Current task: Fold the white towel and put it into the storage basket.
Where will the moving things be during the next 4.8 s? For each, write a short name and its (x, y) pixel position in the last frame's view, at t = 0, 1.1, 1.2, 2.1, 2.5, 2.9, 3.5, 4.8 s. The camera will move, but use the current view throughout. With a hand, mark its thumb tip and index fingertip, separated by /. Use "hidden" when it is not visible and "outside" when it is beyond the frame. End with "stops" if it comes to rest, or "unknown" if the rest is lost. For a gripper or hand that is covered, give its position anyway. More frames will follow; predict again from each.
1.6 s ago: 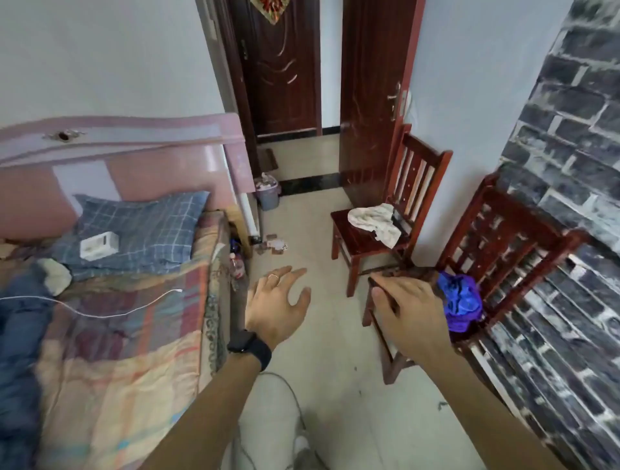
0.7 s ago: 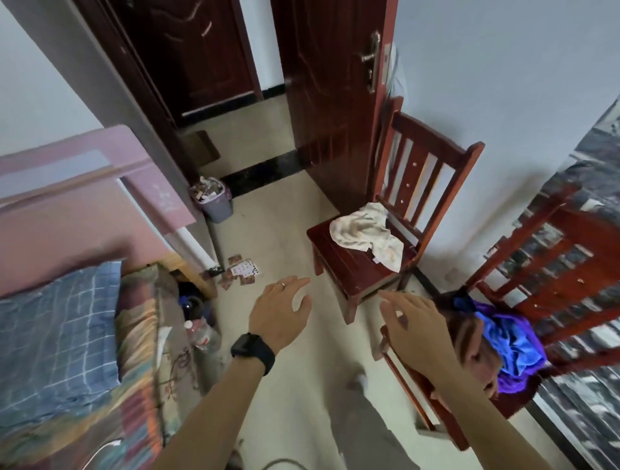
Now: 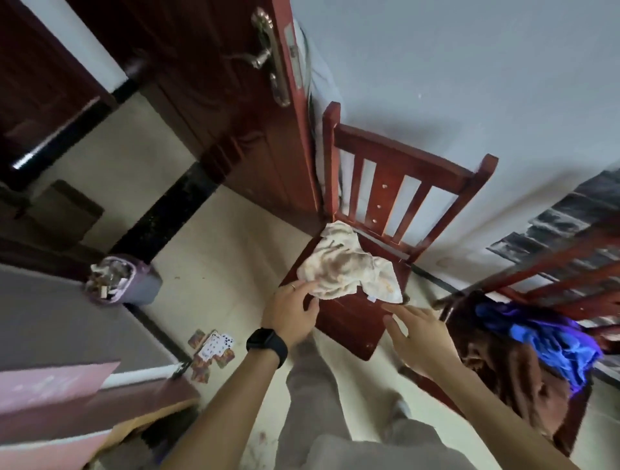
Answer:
white towel with orange leaf pattern: (349, 267) (340, 264) (338, 259) (413, 281) (446, 279) (393, 194) (404, 57) (380, 201)
left hand: (315, 298)/(317, 282) (299, 299)/(294, 281) (300, 291)/(298, 278) (517, 165)/(486, 167) outside (397, 14)/(384, 11) outside (321, 98)/(309, 127)
right hand: (388, 316)/(383, 304) (371, 301)/(377, 300) (372, 292)/(375, 295) (477, 232)/(540, 186) (537, 210)/(550, 209) (610, 141)/(606, 130) (401, 141)/(486, 77) (539, 207)/(527, 213)

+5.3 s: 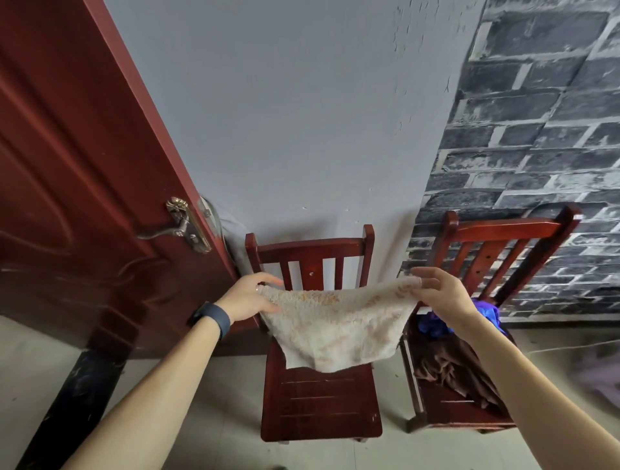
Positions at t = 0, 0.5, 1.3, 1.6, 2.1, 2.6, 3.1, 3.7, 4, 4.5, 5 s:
white towel with orange leaf pattern: (336, 325) (335, 351) (317, 388) (316, 369) (320, 362) (319, 359) (318, 358) (319, 359) (319, 359) (318, 355) (335, 360)
left hand: (280, 309)/(284, 282) (273, 363)/(274, 349) (268, 361)/(264, 367) (273, 331)/(273, 334) (278, 383)/(270, 383) (272, 396)/(270, 401) (270, 398)/(266, 402) (270, 400)/(267, 405) (276, 401)/(271, 407) (271, 384)/(271, 382) (275, 334)/(277, 324)
right hand: (408, 292)/(409, 272) (407, 355)/(401, 344) (371, 359)/(371, 362) (365, 332)/(366, 335) (358, 395)/(368, 395) (363, 404)/(368, 407) (361, 395)/(364, 401) (359, 395)/(362, 400) (357, 402)/(364, 408) (369, 381)/(373, 382) (393, 338)/(389, 324)

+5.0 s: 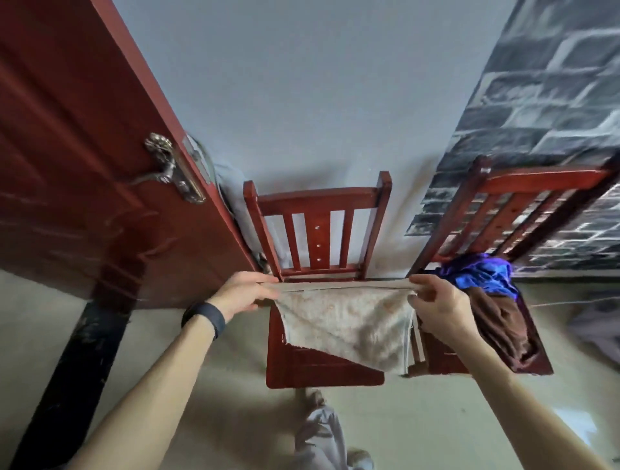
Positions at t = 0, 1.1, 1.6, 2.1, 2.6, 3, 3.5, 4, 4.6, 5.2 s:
white towel with orange leaf pattern: (346, 321) (338, 270) (320, 272) (319, 330) (319, 335) (319, 337) (319, 336) (320, 335) (326, 327) (325, 332)
left hand: (280, 293)/(282, 283) (267, 240)/(265, 242) (267, 261)/(265, 264) (271, 363)/(269, 364) (276, 334)/(275, 333) (277, 320)/(275, 326) (274, 316)/(272, 324) (313, 341)/(305, 322) (311, 335)/(323, 310) (316, 372)/(308, 379)
right hand: (411, 299)/(407, 283) (425, 243)/(412, 241) (382, 260)/(382, 260) (382, 365)/(376, 360) (363, 329)/(364, 331) (357, 311)/(358, 313) (358, 308)/(362, 314) (331, 331)/(334, 312) (346, 361)/(355, 354) (349, 369)/(357, 375)

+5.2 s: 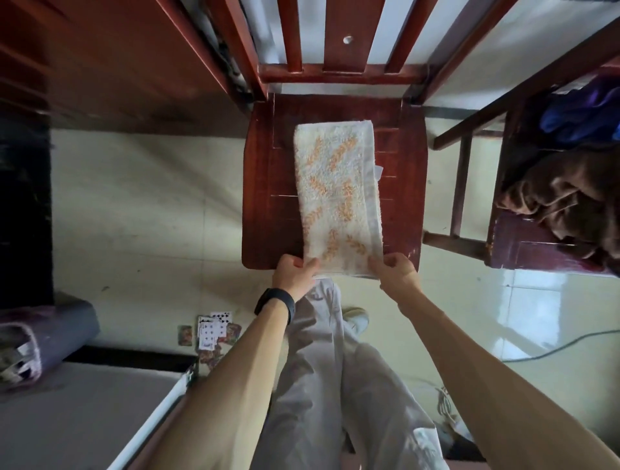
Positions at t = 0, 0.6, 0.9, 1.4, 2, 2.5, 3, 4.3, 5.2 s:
white towel with orange leaf pattern: (339, 199) (338, 228) (337, 196) (333, 191) (332, 189) (334, 191) (347, 200) hidden hidden
left hand: (319, 258)/(306, 267) (298, 271)/(307, 259) (306, 218)/(298, 226) (303, 156)/(297, 169) (326, 202)/(326, 171) (308, 189)/(287, 166) (317, 197)/(305, 194) unknown
right hand: (371, 256)/(380, 263) (368, 285)/(369, 274) (369, 223)/(371, 218) (372, 158)/(372, 173) (339, 200)/(346, 172) (362, 189)/(384, 173) (368, 215)/(375, 211) unknown

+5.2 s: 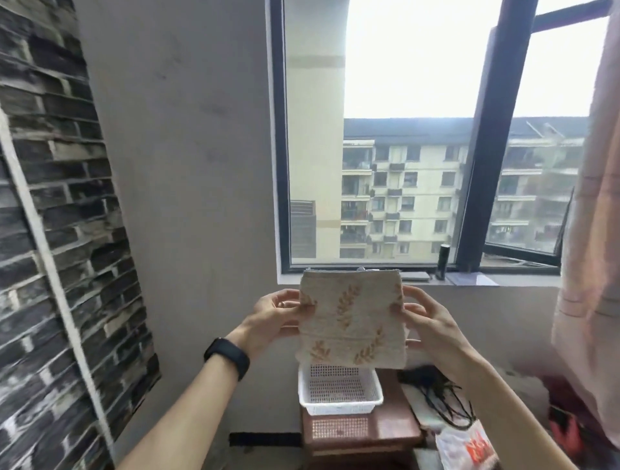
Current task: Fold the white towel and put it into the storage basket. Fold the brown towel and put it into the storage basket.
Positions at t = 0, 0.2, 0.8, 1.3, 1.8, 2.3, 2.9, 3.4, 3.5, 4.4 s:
white towel with orange leaf pattern: (352, 318) (361, 289) (341, 364) (332, 373) (329, 373) (328, 381) (322, 356) hidden hidden hidden
left hand: (311, 312)/(310, 301) (330, 285)/(326, 276) (322, 362)/(322, 358) (318, 368)/(313, 374) (318, 382)/(319, 371) (316, 398)/(318, 375) (297, 368)/(292, 370) outside outside unknown
right hand: (391, 308)/(389, 289) (392, 281)/(389, 267) (361, 366)/(358, 360) (346, 374)/(348, 374) (344, 382)/(349, 375) (340, 394)/(339, 378) (323, 360)/(315, 361) (222, 395)/(211, 402) (193, 449)/(177, 464) unknown

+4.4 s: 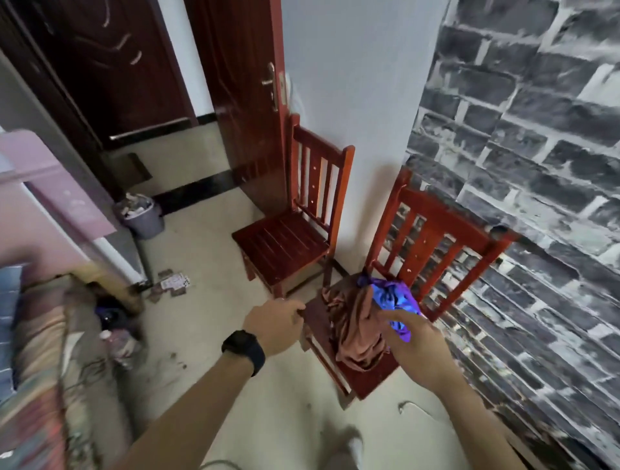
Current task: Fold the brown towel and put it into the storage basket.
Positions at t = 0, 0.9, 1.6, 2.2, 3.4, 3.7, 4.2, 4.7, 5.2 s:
brown towel: (356, 325) (351, 314) (354, 317) (371, 242) (258, 104) (242, 90) (232, 68) (232, 64) (273, 81)
left hand: (301, 313)/(304, 302) (309, 319)/(318, 306) (301, 315)/(312, 312) (364, 247)/(375, 240) (270, 25)/(277, 56) (266, 11)/(272, 19) outside outside (264, 0)/(281, 21)
right hand: (384, 330)/(378, 321) (354, 298)/(370, 299) (369, 304)/(373, 305) (417, 217)/(416, 206) (281, 60)/(277, 50) (261, 47)/(262, 29) (260, 70)/(255, 56) outside (260, 56)/(267, 75)

